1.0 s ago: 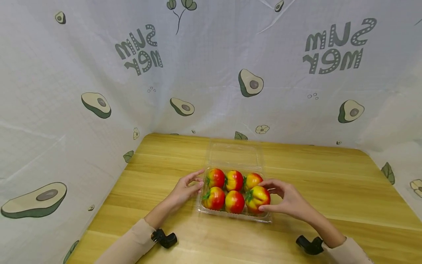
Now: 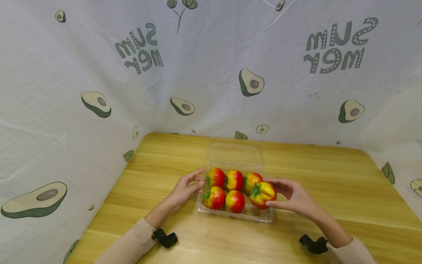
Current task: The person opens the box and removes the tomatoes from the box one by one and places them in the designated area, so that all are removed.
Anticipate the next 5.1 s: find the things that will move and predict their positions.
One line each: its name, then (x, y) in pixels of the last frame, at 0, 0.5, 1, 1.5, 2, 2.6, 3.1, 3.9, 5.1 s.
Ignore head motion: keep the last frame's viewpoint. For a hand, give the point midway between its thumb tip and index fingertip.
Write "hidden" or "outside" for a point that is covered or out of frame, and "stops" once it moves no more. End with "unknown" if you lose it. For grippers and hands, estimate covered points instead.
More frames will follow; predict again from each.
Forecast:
red and yellow tomato: (262, 195) (268, 192) (273, 186) (276, 182) (278, 178) (280, 174) (282, 172) (283, 169) (281, 166)
right hand: (274, 194) (280, 191) (287, 186) (290, 182) (293, 178) (295, 175) (296, 172) (297, 167) (293, 164)

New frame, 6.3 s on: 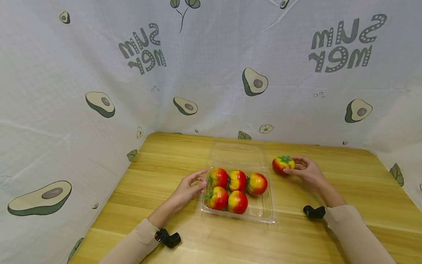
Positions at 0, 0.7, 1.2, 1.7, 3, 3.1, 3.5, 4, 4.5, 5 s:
right hand: (297, 164) (297, 166) (298, 168) (299, 167) (306, 164) (306, 164) (305, 166) (303, 166) (298, 169) (292, 173)

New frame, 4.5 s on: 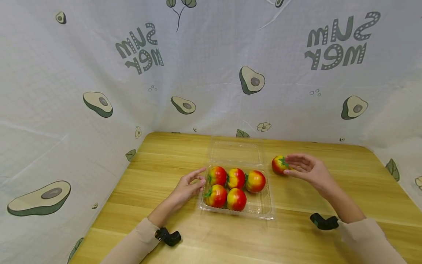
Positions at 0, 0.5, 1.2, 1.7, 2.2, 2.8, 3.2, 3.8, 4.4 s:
right hand: (295, 166) (289, 170) (280, 175) (274, 179) (268, 185) (257, 190) (252, 194) (246, 198) (245, 200)

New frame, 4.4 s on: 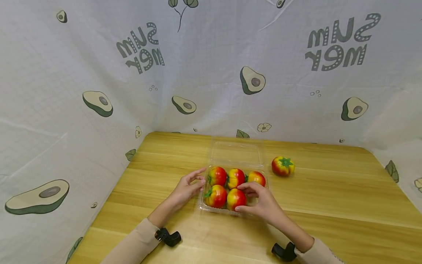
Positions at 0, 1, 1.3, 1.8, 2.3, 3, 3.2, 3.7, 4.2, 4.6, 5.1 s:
red and yellow tomato: (236, 200) (236, 200) (237, 199) (238, 198) (239, 199) (239, 199) (239, 199) (240, 198) (240, 198) (242, 197) (246, 194)
right hand: (245, 200) (244, 200) (244, 200) (245, 199) (246, 199) (246, 201) (246, 202) (248, 201) (248, 199) (250, 198) (255, 196)

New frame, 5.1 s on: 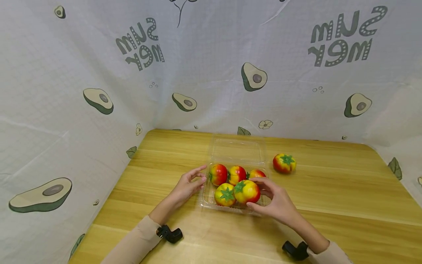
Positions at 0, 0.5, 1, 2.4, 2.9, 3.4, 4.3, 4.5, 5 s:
red and yellow tomato: (247, 192) (254, 188) (260, 184) (281, 177) (288, 176) (295, 175) (307, 172) (308, 171) (311, 168)
right hand: (256, 194) (264, 189) (272, 186) (295, 180) (303, 178) (308, 177) (320, 176) (322, 175) (326, 171)

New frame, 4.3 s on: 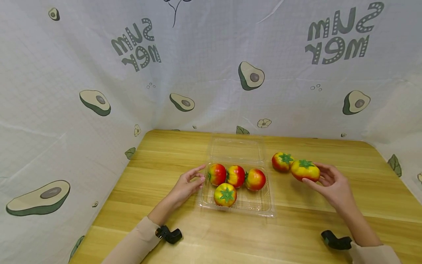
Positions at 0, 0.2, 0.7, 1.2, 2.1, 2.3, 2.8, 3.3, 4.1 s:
red and yellow tomato: (305, 171) (306, 170) (310, 167) (311, 164) stops
right hand: (318, 174) (320, 173) (325, 169) (326, 167) (324, 163) (324, 163) (322, 163) stops

